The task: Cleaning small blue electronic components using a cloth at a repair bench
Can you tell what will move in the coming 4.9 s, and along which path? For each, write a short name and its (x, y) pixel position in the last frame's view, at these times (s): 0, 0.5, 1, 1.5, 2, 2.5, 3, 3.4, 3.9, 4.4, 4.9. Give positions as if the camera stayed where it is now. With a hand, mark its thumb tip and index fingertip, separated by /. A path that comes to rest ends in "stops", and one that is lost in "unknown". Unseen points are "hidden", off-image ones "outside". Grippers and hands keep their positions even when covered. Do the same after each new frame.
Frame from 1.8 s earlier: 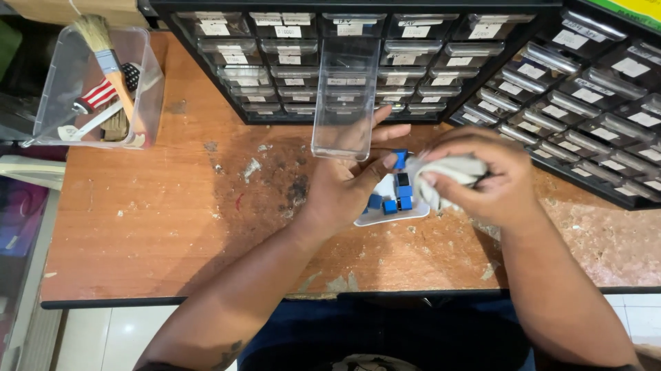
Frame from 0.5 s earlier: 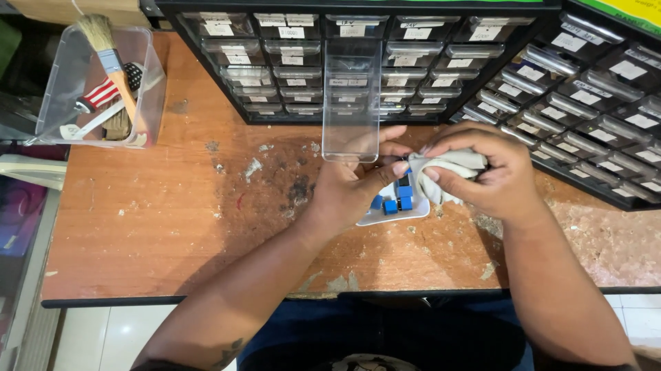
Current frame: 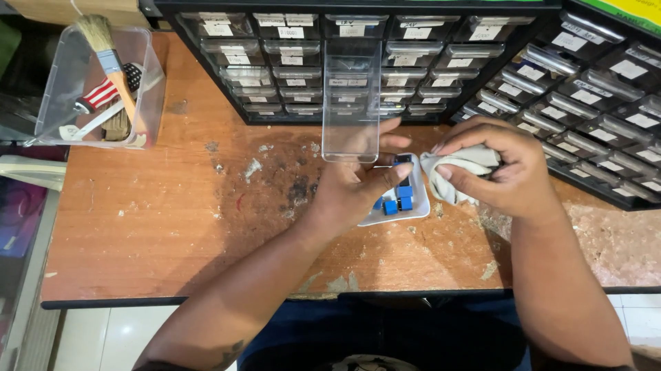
off-white cleaning cloth: (456, 171) (453, 171) (443, 173) (463, 190) (450, 176) (445, 172) (438, 169) (434, 167) (434, 158) (440, 159) (436, 154)
left hand: (407, 169)/(398, 123) (407, 180)/(407, 139) (405, 181)/(402, 143) (408, 180)/(411, 144) (412, 178)/(414, 150) (412, 180)/(407, 143) (418, 172)/(410, 140) (410, 166)/(404, 137) (405, 157)/(396, 133) (402, 155)/(393, 130) (400, 157)/(391, 142)
right hand: (437, 174)/(440, 153) (439, 179)/(442, 155) (423, 187)/(425, 163) (452, 200)/(451, 179) (430, 183)/(431, 161) (422, 175)/(423, 160) (420, 167)/(424, 147) (420, 162)/(422, 148) (412, 182)/(418, 139) (416, 161)/(422, 146) (413, 159)/(419, 140)

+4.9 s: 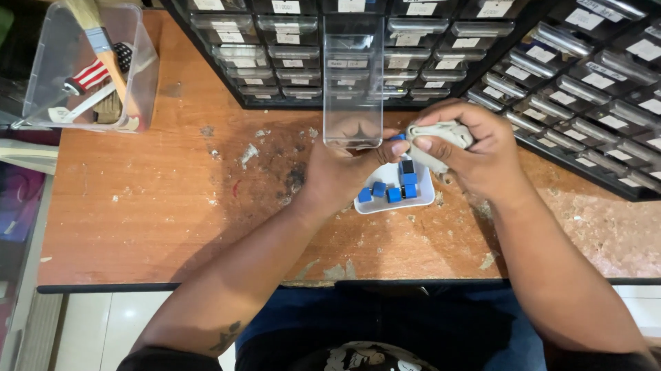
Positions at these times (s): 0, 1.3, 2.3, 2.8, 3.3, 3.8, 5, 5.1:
off-white cleaning cloth: (439, 142) (440, 146) (450, 141) (457, 139) (438, 144) (440, 144) (439, 149) (437, 150)
left hand: (402, 144)/(393, 129) (401, 148)/(393, 131) (402, 146)/(395, 132) (399, 146)/(390, 131) (402, 149)/(393, 135) (404, 149)/(396, 133) (404, 154)/(396, 144) (403, 154)/(396, 145)
right hand: (415, 147)/(422, 128) (408, 154)/(417, 135) (431, 139)/(438, 123) (451, 130)/(455, 115) (417, 142)/(427, 124) (415, 146)/(426, 130) (426, 151)/(437, 135) (424, 152)/(436, 137)

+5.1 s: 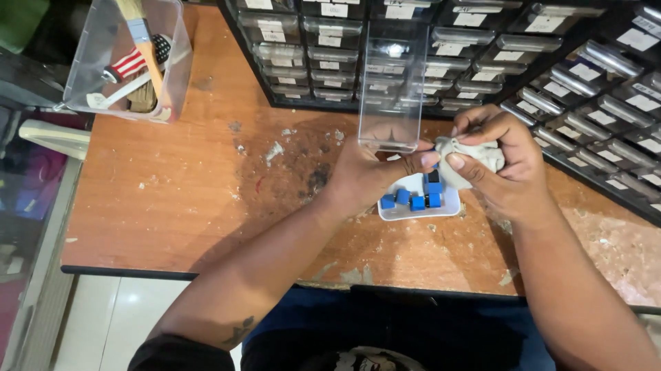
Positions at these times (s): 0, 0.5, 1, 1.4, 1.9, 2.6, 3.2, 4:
left hand: (434, 161)/(426, 151) (433, 159)/(424, 150) (436, 152)/(427, 139) stops
right hand: (454, 160)/(468, 146) (453, 159)/(465, 148) (450, 154)/(461, 137) (447, 147)/(463, 131) (447, 146)/(459, 132) stops

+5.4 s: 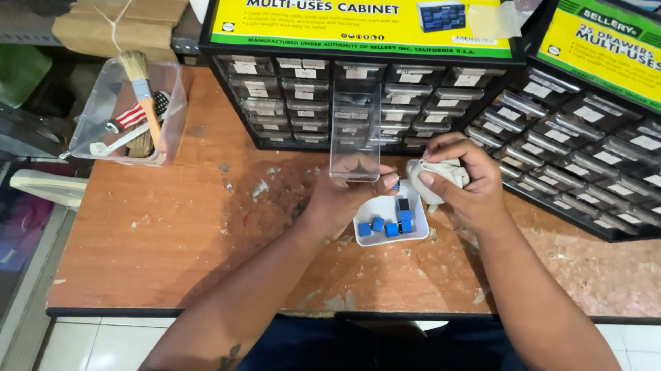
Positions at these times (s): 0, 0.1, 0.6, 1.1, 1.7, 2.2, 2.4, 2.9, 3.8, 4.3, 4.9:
off-white cleaning cloth: (436, 178) (431, 181) (429, 184) (426, 185) (434, 177) (456, 180) (437, 181) (429, 199) (436, 203) (467, 166) (449, 152)
small blue cube relay: (396, 185) (395, 185) (395, 188) (395, 188) (398, 187) (392, 171) (398, 186) (393, 191) (411, 201) (442, 150) (345, 167)
left hand: (399, 181)/(392, 169) (398, 180)/(392, 168) (400, 180)/(393, 168) (396, 181)/(388, 169) (397, 180)/(390, 168) (402, 183)/(389, 142) (405, 199)/(383, 137) (396, 204)/(376, 141) (409, 212)/(404, 198) (405, 208)/(413, 191) (400, 210)/(408, 204)
right hand: (420, 175)/(430, 160) (412, 182)/(421, 167) (408, 187)/(418, 171) (402, 187)/(411, 172) (419, 174)/(426, 158) (458, 173)/(454, 158) (419, 182)/(423, 167) (413, 208)/(407, 194) (412, 212)/(409, 194) (434, 168)/(437, 140) (436, 130)/(434, 124)

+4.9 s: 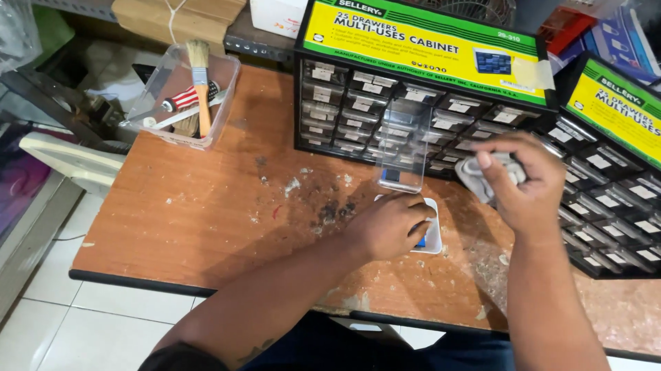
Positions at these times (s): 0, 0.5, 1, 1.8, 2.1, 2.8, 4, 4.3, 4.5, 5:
off-white cleaning cloth: (487, 175) (471, 194) (459, 201) (488, 211) (511, 229) (498, 227) (459, 197) (451, 209) (473, 195) (463, 206)
small blue cube relay: hidden hidden hidden (453, 239) (460, 244) (452, 217) (435, 194) (433, 192) (440, 195) (439, 202)
left hand: (426, 223)/(432, 219) (418, 235)/(423, 230) (402, 228)/(427, 232) (443, 250)/(446, 232) (451, 257)/(454, 237) (442, 216)/(447, 205) (431, 193)/(431, 179) (429, 194)/(428, 181) (442, 205)/(437, 184) (443, 215)/(439, 185)
right hand: (479, 155)/(478, 149) (456, 199)/(468, 177) (446, 213)/(449, 195) (489, 198)/(491, 198) (512, 213)/(531, 220) (481, 237)/(492, 219) (447, 200)/(456, 190) (437, 213)/(443, 204) (459, 194)/(468, 186) (450, 206)/(453, 196)

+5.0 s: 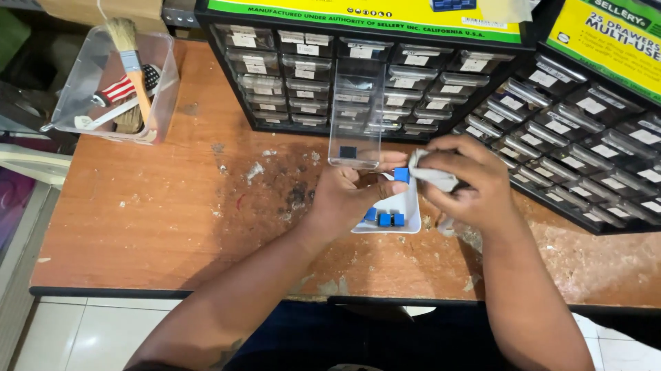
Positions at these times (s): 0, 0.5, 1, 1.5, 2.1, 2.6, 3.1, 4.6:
off-white cleaning cloth: (433, 175) (435, 185) (433, 166) (441, 177) (425, 180) (432, 192) (437, 178) (430, 177)
small blue cube relay: (402, 175) (397, 166) (400, 170) (393, 171) (392, 172) (393, 173) (385, 164) (389, 172)
left hand: (408, 189)/(404, 155) (405, 182)/(397, 150) (402, 185)/(396, 150) (403, 187)/(393, 144) (405, 198)/(399, 157) (393, 186)/(394, 150) (396, 180)/(385, 151) (404, 192)/(390, 167)
right hand: (419, 177)/(421, 165) (427, 190)/(428, 174) (421, 170)/(424, 155) (429, 181)/(434, 166) (412, 185)/(412, 172) (428, 198)/(425, 178) (423, 180)/(429, 165) (417, 177)/(418, 162)

